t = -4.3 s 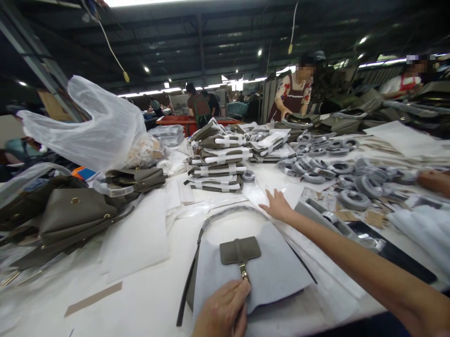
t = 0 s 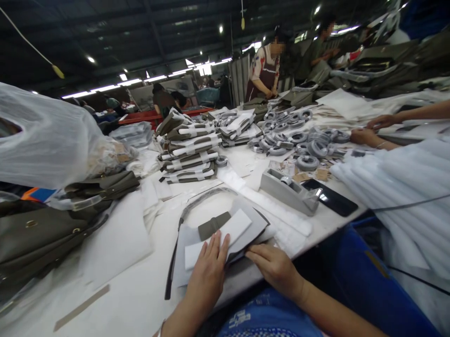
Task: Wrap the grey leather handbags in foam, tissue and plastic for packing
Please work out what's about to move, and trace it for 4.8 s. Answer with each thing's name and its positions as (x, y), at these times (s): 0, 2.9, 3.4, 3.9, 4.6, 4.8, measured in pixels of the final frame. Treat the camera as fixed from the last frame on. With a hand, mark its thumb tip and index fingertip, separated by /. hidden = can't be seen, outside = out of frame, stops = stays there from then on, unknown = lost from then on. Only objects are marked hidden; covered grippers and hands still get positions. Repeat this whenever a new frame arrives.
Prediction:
grey leather handbag with tissue cover: (218, 242) hidden (212, 232) (206, 231) (206, 227) (207, 236)
white foam pad: (218, 240) hidden (197, 241) (187, 241) (184, 240) (196, 235)
white foam strip: hidden hidden (238, 231) (219, 228) (221, 227) (237, 230)
translucent wrapping strip: hidden hidden hidden (273, 220) (250, 240) (253, 262)

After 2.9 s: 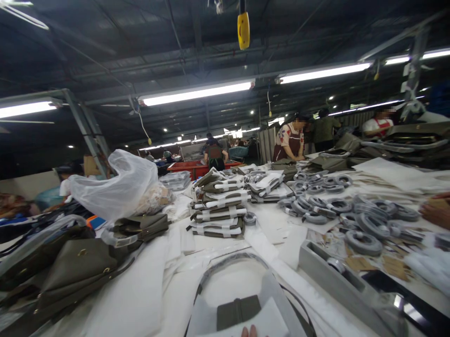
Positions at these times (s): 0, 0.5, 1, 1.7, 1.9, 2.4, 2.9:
grey leather handbag with tissue cover: hidden (240, 325) (232, 320) (232, 313) (231, 329) (233, 331) outside
white foam pad: hidden (220, 335) (209, 328) (205, 327) (219, 323) (233, 332) outside
white foam strip: hidden (275, 336) (249, 320) (251, 320) (273, 335) hidden hidden
translucent wrapping strip: hidden hidden (327, 333) outside outside outside outside

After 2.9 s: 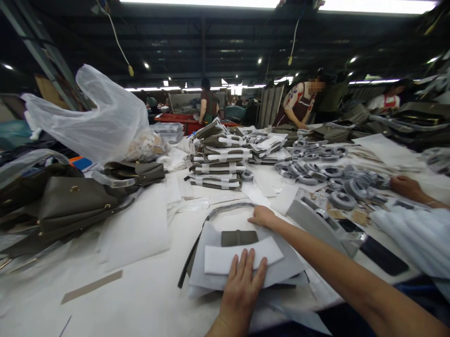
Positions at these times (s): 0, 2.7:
right hand: (248, 217)/(250, 212) (254, 239)/(256, 247)

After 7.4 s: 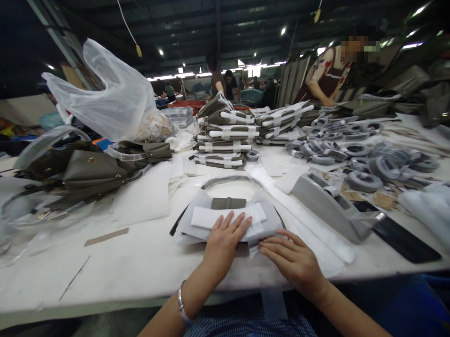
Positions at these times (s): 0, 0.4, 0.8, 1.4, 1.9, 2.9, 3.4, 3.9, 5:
translucent wrapping strip: (267, 276) (271, 279) (270, 275) (268, 282) (266, 276) (260, 229) stops
left hand: (233, 237)/(250, 219) (253, 240)/(256, 221) (253, 239)/(256, 222) (253, 240)/(256, 223) (252, 241)/(259, 226) (246, 241)/(260, 226) (239, 242)/(257, 226) (240, 238)/(256, 226) (241, 241)/(261, 226)
right hand: (271, 255)/(261, 252) (270, 252)/(260, 249) (294, 279)/(274, 266) (285, 296)/(262, 286) (286, 275)/(260, 268) (251, 211)/(253, 203) (347, 191)/(344, 193) (340, 185)/(348, 198) (381, 238)/(371, 238)

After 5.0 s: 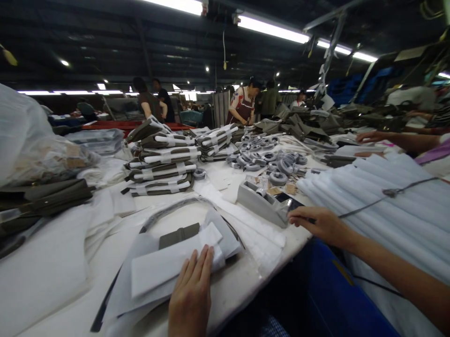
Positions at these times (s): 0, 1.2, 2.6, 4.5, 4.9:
grey leather handbag with tissue cover: (179, 262) (181, 256) (182, 256) (185, 248) (183, 250)
white foam pad: (177, 261) (184, 257) (182, 256) (185, 253) (181, 254)
translucent wrapping strip: (214, 255) (215, 251) (214, 247) (213, 244) (212, 239)
left hand: (197, 275)/(213, 249) (207, 270)/(210, 250) (200, 273)/(211, 249) unknown
right hand: (291, 220)/(288, 222) (209, 240)/(207, 238) (200, 218)/(194, 217) (203, 245)/(194, 227) (212, 254)/(195, 244)

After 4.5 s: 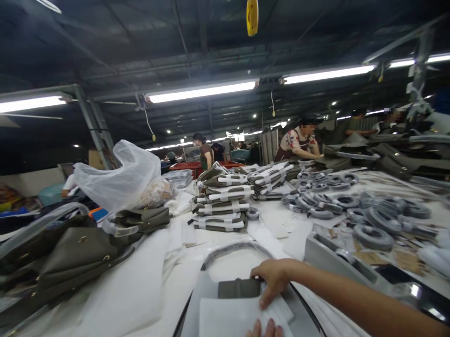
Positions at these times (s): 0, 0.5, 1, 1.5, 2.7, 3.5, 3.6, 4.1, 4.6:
grey leather handbag with tissue cover: (243, 309) (243, 311) (249, 296) (251, 300) (233, 292) (234, 290) (233, 290) (233, 288) (226, 263)
white foam pad: (243, 316) (241, 316) (249, 297) (246, 297) (223, 278) (222, 282) (221, 282) (221, 282) hidden
white foam strip: hidden hidden (255, 329) (259, 326) (233, 304) (232, 305) (232, 305) (230, 302) (223, 277)
translucent wrapping strip: (278, 318) (277, 309) (279, 294) (285, 295) (254, 274) (252, 272) (251, 272) (252, 269) (241, 240)
translucent wrapping strip: hidden hidden hidden hidden hidden (342, 329) (341, 328) (332, 327) outside
right hand: (265, 314)/(251, 281) (279, 335)/(256, 308) (298, 316)/(269, 295) outside unknown

